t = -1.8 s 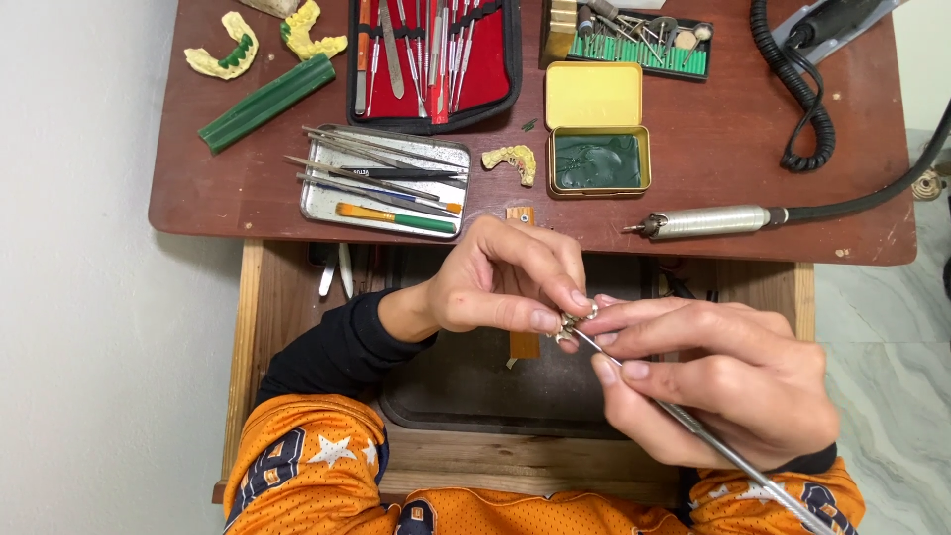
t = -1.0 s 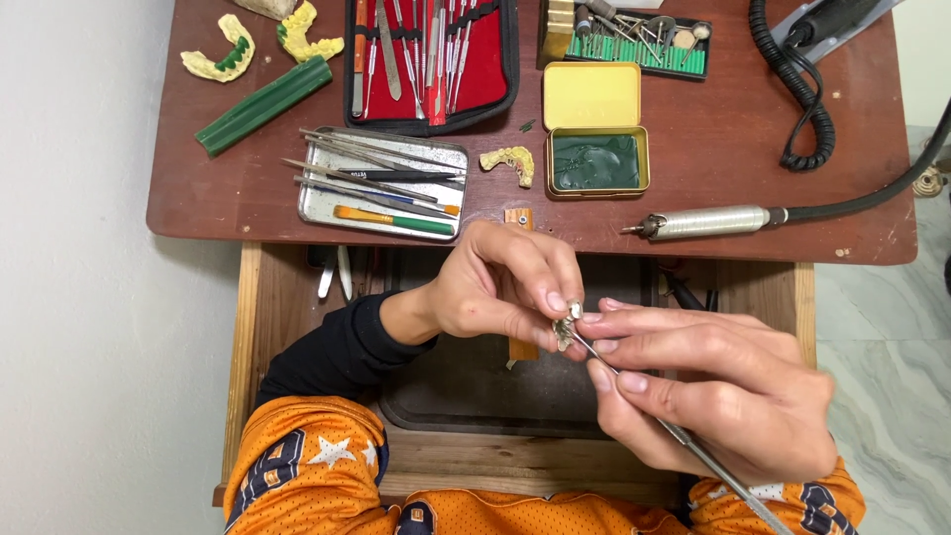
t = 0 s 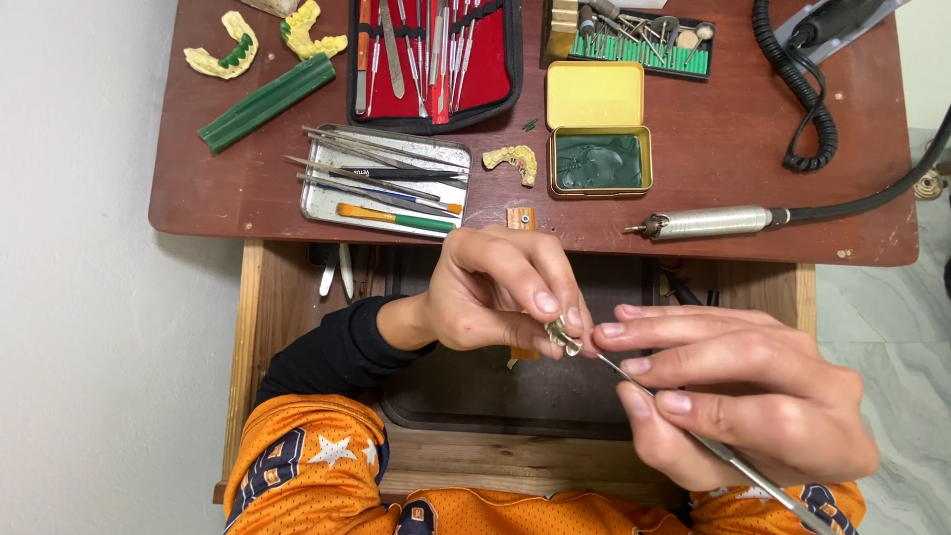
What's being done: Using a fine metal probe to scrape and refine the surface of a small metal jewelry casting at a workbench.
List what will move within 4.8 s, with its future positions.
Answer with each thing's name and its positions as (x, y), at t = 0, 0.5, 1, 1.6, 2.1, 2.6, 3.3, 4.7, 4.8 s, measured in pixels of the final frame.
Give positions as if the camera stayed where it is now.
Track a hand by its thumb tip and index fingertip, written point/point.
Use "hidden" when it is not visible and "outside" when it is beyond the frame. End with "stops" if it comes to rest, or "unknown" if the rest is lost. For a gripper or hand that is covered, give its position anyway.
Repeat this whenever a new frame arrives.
curved-tip metal probe: (710, 443) (730, 424) (693, 447) (691, 436) (700, 430) (715, 423) (723, 393) (701, 442) (700, 442)
left hand: (553, 359)/(547, 315) (547, 367)/(545, 321) (566, 356)/(544, 324) (565, 354)/(543, 313) (561, 352)/(530, 313) (559, 358)/(531, 316) (557, 374)/(527, 327) (569, 363)/(541, 356) (568, 363)/(543, 356)
right hand: (623, 388)/(672, 402) (628, 372)/(675, 382) (607, 391)/(649, 403) (600, 377)/(643, 388) (612, 375)/(659, 378) (624, 363)/(673, 369) (645, 359)/(693, 360) (611, 384)/(648, 399) (615, 384)/(651, 398)

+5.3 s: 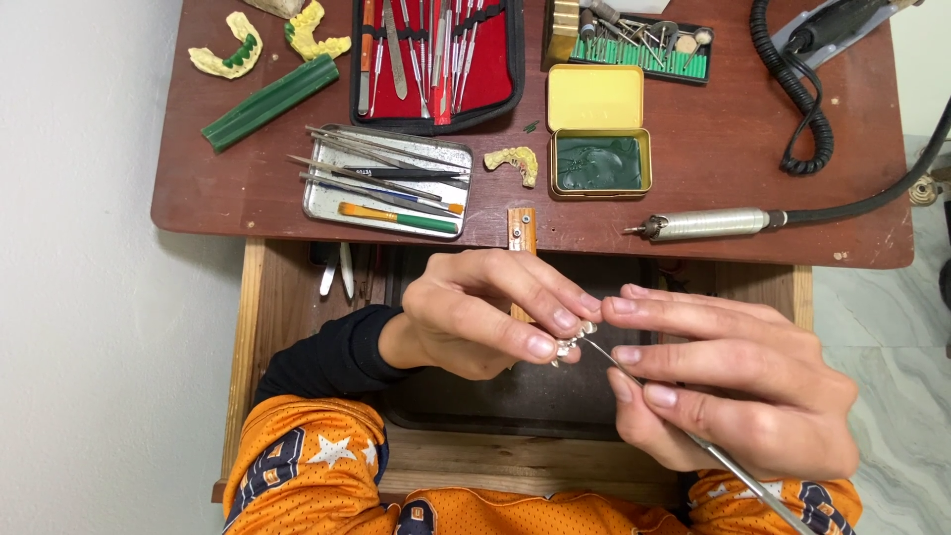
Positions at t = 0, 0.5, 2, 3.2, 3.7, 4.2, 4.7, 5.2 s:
left hand: (572, 357)/(546, 349) (575, 357)/(546, 344) (566, 350)/(547, 337) (576, 349)/(550, 344) (574, 343)/(556, 334) (581, 353)/(555, 327) (579, 362)/(545, 326) (575, 355)/(543, 323)

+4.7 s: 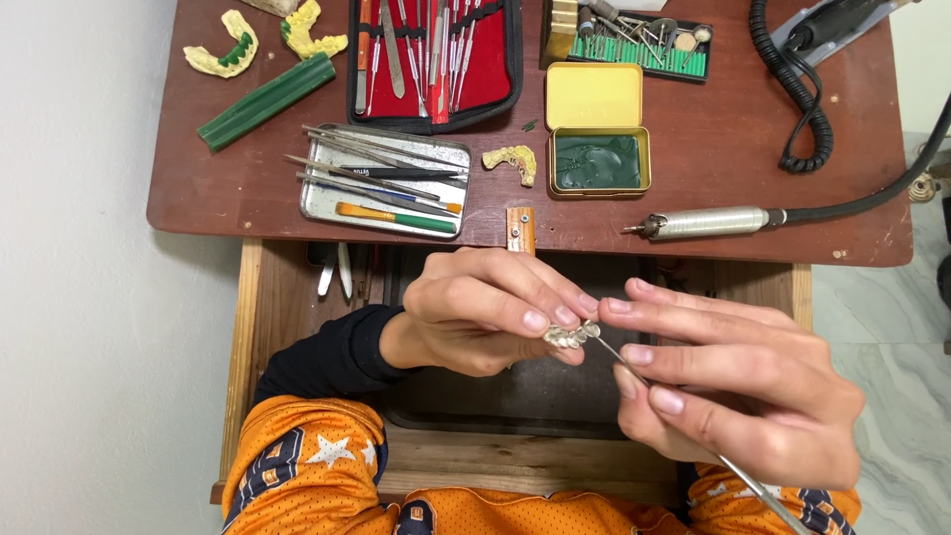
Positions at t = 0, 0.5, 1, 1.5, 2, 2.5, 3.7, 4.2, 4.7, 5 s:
curved-tip metal probe: (703, 441) (698, 445) (692, 441) (686, 447) (685, 446) (686, 450) (683, 447) (691, 448) (683, 447) (683, 443)
left hand: (578, 363)/(542, 328) (573, 357)/(541, 326) (568, 354)/(535, 322) (564, 352)/(537, 325) (566, 359)/(535, 327) (570, 359)/(535, 332) (573, 360)/(538, 332) (577, 364)/(538, 346) (555, 348)/(539, 348) (564, 346)/(543, 346)
right hand: (609, 376)/(653, 395) (594, 390)/(638, 396) (579, 377)/(628, 389) (580, 387)/(624, 395) (583, 380)/(626, 397) (582, 384)/(627, 401) (591, 391)/(628, 403) (615, 406)/(664, 425) (609, 395)/(648, 411) (604, 381)/(645, 405)

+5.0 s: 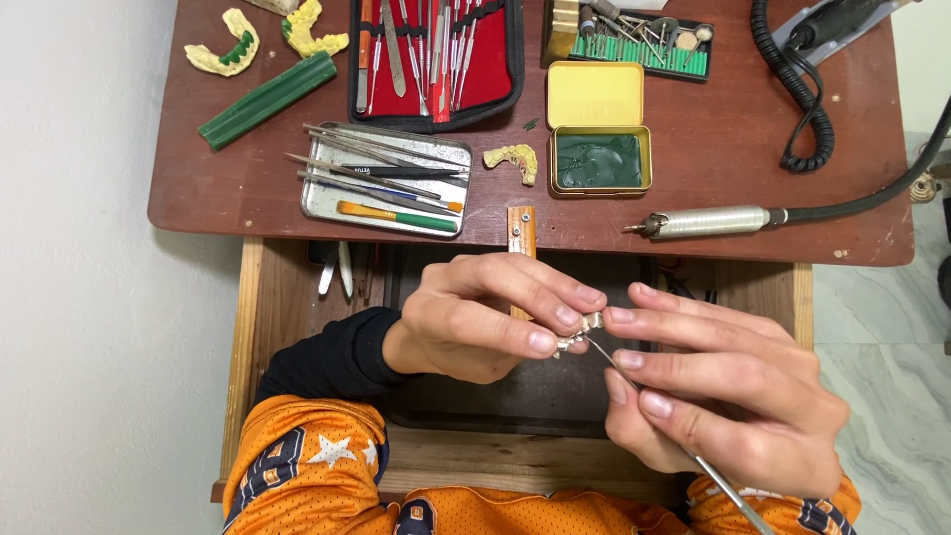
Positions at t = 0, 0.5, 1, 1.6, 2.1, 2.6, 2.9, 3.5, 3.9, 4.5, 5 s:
curved-tip metal probe: (684, 443) (684, 442) (686, 437) (687, 433) (698, 434) (698, 437) (700, 439) (690, 439) (690, 440) (700, 432) (698, 428)
left hand: (565, 345)/(544, 345) (573, 348)/(547, 344) (559, 341)/(552, 333) (570, 332)/(557, 327) (577, 340)/(547, 321) (581, 346)/(546, 314) (580, 349)/(544, 316) (578, 344)/(544, 321) (569, 337)/(546, 328) (565, 325)/(560, 330) (574, 324)/(565, 328)
right hand: (605, 380)/(645, 404) (602, 381)/(641, 398) (608, 370)/(646, 390) (601, 363)/(633, 378) (621, 375)/(667, 396) (612, 374)/(650, 392) (614, 374)/(655, 393) (606, 371)/(646, 392) (600, 370)/(643, 388) (614, 365)/(651, 385) (610, 360)/(644, 375)

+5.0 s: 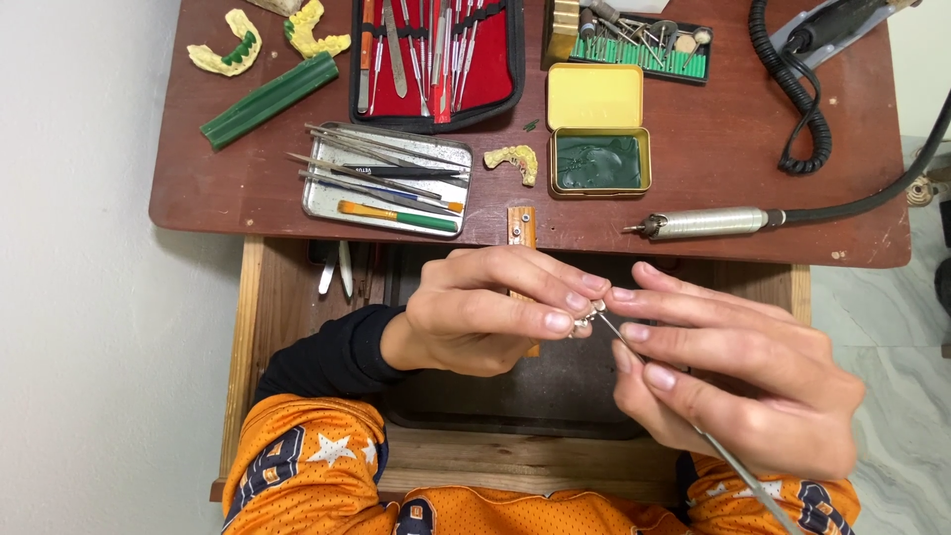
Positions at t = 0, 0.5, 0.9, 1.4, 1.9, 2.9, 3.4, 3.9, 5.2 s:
small silver dental grill casting: (587, 317) (575, 317) (567, 307) (567, 317) (571, 326) stops
curved-tip metal probe: (697, 425) (713, 437) (689, 434) (716, 414) (727, 415) (696, 435) (692, 430) stops
left hand: (574, 323)/(566, 326) (576, 341)/(542, 312) (576, 335)/(538, 300) (572, 339)/(537, 308) (570, 335)/(540, 318) (580, 344)/(553, 334) (580, 348)/(552, 329) (570, 334)/(542, 318) (579, 341)/(547, 317)
right hand: (610, 358)/(644, 373) (627, 380)/(672, 395) (591, 374)/(641, 397) (622, 361)/(661, 377) (645, 353)/(690, 369) (615, 373)/(648, 388) (612, 368)/(650, 388) (603, 369)/(643, 383) (609, 372)/(652, 389)

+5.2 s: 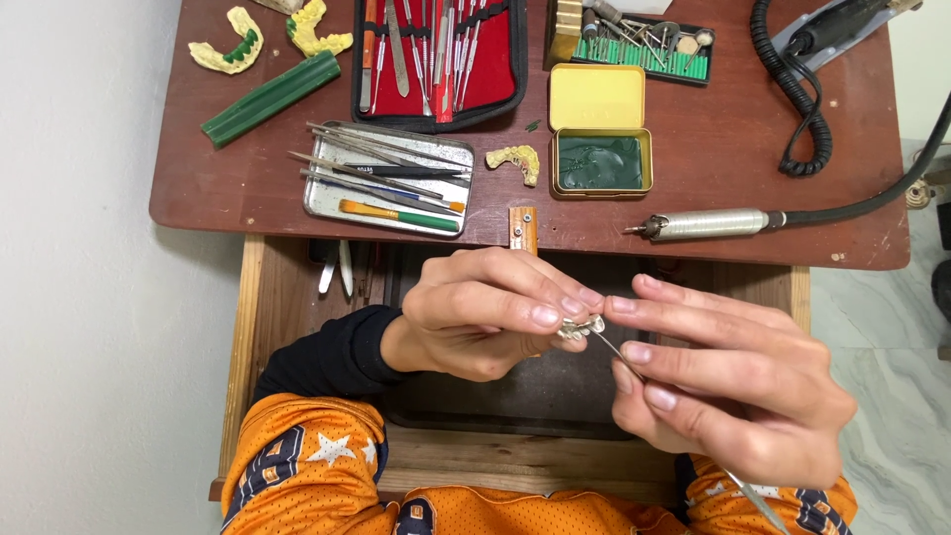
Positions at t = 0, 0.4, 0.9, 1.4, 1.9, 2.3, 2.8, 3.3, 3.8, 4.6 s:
small silver dental grill casting: (580, 327) (581, 331) (578, 335) (577, 330) (580, 323) (613, 368) (652, 420) (629, 362) (604, 298) (580, 310)
curved-tip metal probe: (694, 435) (696, 439) (692, 442) (691, 437) (722, 392) (731, 246) (472, 56) (456, 56) stops
silver rotary handpiece with black flexible shaft: (704, 224) (704, 224) (704, 224) (704, 224) (704, 224) (704, 224) (704, 224) (704, 224) (711, 224) (718, 252)
left hand: (582, 343)/(550, 319) (583, 345)/(554, 326) (580, 353)/(547, 325) (579, 353)/(544, 320) (578, 339)/(556, 329) (601, 328)/(624, 324) (626, 427)/(659, 445) (586, 362)/(608, 358) (591, 316)/(588, 319) (582, 319)/(568, 316)
right hand: (612, 374)/(655, 391) (614, 377)/(655, 394) (612, 382)/(656, 404) (611, 376)/(650, 393) (638, 339)/(686, 346) (610, 210)/(646, 206) (416, 89)/(491, 86) (613, 133)/(684, 170) (718, 183)/(693, 261) (720, 218)/(697, 269)

